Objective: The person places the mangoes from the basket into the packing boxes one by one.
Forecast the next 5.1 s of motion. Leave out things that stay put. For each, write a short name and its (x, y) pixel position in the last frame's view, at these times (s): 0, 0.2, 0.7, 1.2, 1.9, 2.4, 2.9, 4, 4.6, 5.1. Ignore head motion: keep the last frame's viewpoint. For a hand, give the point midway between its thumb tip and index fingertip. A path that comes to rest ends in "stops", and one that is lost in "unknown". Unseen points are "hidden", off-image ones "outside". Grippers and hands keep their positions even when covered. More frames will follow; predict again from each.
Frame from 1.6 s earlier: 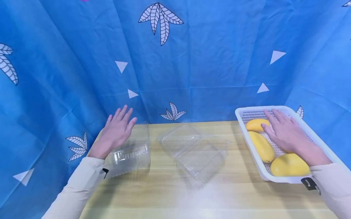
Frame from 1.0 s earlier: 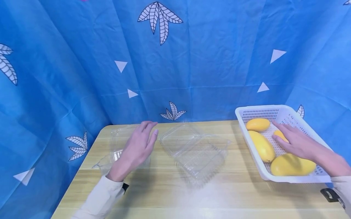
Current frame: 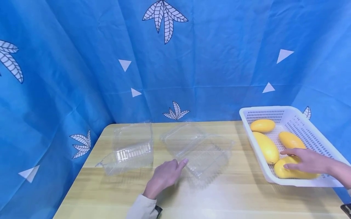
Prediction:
clear plastic clamshell box: (199, 154) (199, 154) (205, 159) (206, 157) (202, 152) stops
large yellow mango: (297, 168) (298, 169) (300, 168) (300, 169) (299, 169) (298, 168) (296, 166) (271, 146) (242, 153) (215, 154)
left hand: (180, 167) (182, 169) (181, 167) (179, 160) (177, 151) stops
right hand: (281, 161) (284, 165) (287, 167) (287, 167) (286, 168) (285, 168) (281, 164) (258, 135) (228, 144) (207, 151)

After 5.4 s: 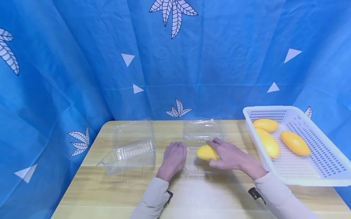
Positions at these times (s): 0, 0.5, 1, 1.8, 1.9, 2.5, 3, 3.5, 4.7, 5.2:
large yellow mango: (215, 156) (208, 160) (205, 164) stops
right hand: (206, 152) (199, 157) (197, 160) (199, 154) (200, 151) (231, 119) (264, 115) (276, 119) unknown

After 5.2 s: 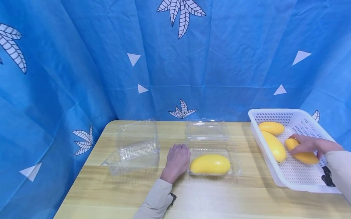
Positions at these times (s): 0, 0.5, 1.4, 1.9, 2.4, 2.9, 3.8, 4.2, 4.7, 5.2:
small orange-yellow mango: hidden hidden (291, 133) (272, 132) (246, 136) (231, 136) (211, 144) (209, 147) (203, 148) (204, 149)

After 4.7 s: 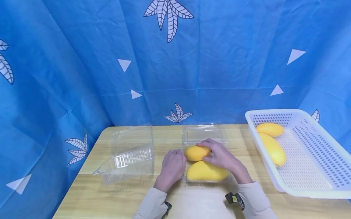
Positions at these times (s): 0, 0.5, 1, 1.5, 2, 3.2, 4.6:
clear plastic clamshell box: (205, 155) (206, 155) (206, 155) (207, 155) (207, 155) (207, 152) (210, 162)
left hand: (180, 158) (180, 158) (180, 158) (180, 159) (181, 158) (181, 159) (179, 167)
right hand: (198, 152) (201, 152) (203, 149) (228, 131) (227, 137) (224, 136) (224, 144)

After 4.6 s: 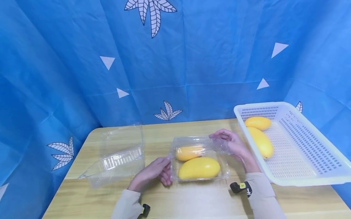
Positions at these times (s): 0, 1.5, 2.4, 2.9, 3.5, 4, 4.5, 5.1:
left hand: (168, 165) (170, 179) (172, 177) (172, 176) (173, 176) (173, 173) stops
right hand: (213, 140) (216, 134) (183, 177) (177, 197) (171, 189) (176, 176) (173, 172) (173, 170)

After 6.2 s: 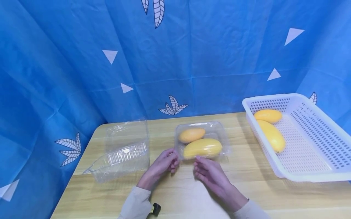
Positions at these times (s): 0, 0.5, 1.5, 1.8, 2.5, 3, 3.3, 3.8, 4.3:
clear plastic clamshell box: (201, 142) (196, 137) stops
left hand: (176, 158) (172, 155) (172, 155) (183, 168) (217, 156) (217, 150) stops
right hand: (194, 160) (218, 147) (220, 147) (220, 147) (220, 149) stops

